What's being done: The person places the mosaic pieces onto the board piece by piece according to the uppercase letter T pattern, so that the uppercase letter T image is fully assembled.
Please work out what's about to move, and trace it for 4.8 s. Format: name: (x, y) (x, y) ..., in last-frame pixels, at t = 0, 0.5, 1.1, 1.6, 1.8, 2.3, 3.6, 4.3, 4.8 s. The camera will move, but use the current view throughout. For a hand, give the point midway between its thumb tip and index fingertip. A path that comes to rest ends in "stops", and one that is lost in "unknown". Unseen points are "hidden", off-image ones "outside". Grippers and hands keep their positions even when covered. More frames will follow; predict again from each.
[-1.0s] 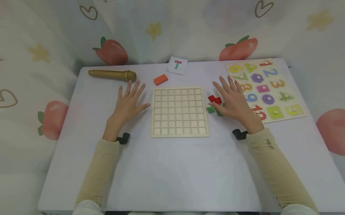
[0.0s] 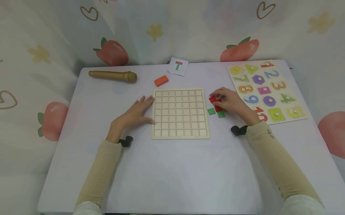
red square tile: (212, 100) (211, 98) (198, 95) (188, 95) (185, 95) (178, 97) (173, 99) stops
right hand: (218, 100) (216, 99) (203, 97) (193, 97) (190, 97) (182, 98) (180, 99) (196, 99) (212, 101)

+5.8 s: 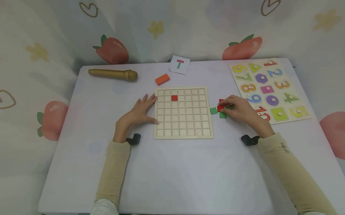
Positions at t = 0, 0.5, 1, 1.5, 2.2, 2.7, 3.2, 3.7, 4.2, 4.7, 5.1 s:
red square tile: (220, 108) (221, 109) (216, 105) (204, 101) (190, 97) (183, 97) stops
right hand: (226, 108) (226, 109) (221, 104) (210, 99) (197, 97) (190, 96) (189, 97) (192, 98) (209, 97) (225, 101) (228, 102)

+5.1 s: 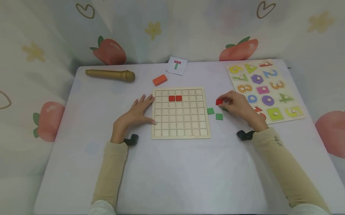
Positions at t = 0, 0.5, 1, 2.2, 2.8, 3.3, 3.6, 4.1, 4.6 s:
red square tile: (219, 102) (216, 101) (208, 99) (188, 97) stops
right hand: (225, 102) (222, 102) (213, 100) (193, 98) (191, 98) (194, 98) (199, 98) (211, 104) (217, 112)

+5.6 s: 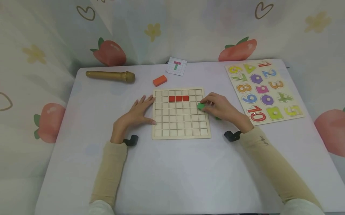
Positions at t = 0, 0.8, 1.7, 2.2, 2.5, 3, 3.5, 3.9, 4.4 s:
green square tile: (201, 106) (186, 104) (179, 104) stops
green square tile: (218, 118) (218, 118) (218, 118) (218, 118) (218, 118) (218, 118) (219, 116) (217, 117) (204, 112)
right hand: (207, 107) (192, 104) (186, 104) (197, 105) (206, 108) (217, 113) (223, 117) (222, 117) (210, 113)

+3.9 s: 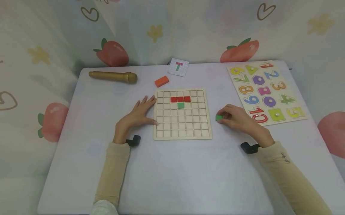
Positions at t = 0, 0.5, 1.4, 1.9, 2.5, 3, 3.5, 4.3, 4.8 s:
green square tile: (219, 118) (206, 113) (184, 110) (180, 111) stops
green square tile: (229, 109) (229, 109) (229, 109) (229, 109) (229, 109) (229, 109) (229, 108) (226, 110) (217, 109)
right hand: (224, 118) (211, 114) (189, 112) (186, 112) (192, 111) (214, 109) (230, 109) (232, 110) (224, 110)

